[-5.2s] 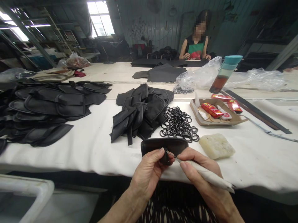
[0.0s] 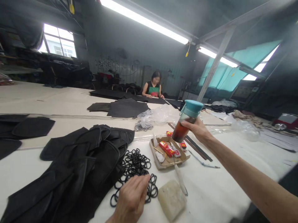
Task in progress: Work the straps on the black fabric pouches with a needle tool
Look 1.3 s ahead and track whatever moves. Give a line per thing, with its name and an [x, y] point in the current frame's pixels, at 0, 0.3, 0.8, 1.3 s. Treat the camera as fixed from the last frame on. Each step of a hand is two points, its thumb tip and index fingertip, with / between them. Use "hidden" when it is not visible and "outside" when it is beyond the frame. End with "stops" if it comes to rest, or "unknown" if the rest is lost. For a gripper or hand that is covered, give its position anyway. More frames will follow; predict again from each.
tea bottle with teal lid: [186, 121] [177, 170] [129, 219] outside
left hand: [144, 185]/[152, 177] [157, 204]/[151, 175] outside/[107, 222] outside
right hand: [181, 122]/[184, 117] [174, 181]/[173, 156] outside unknown

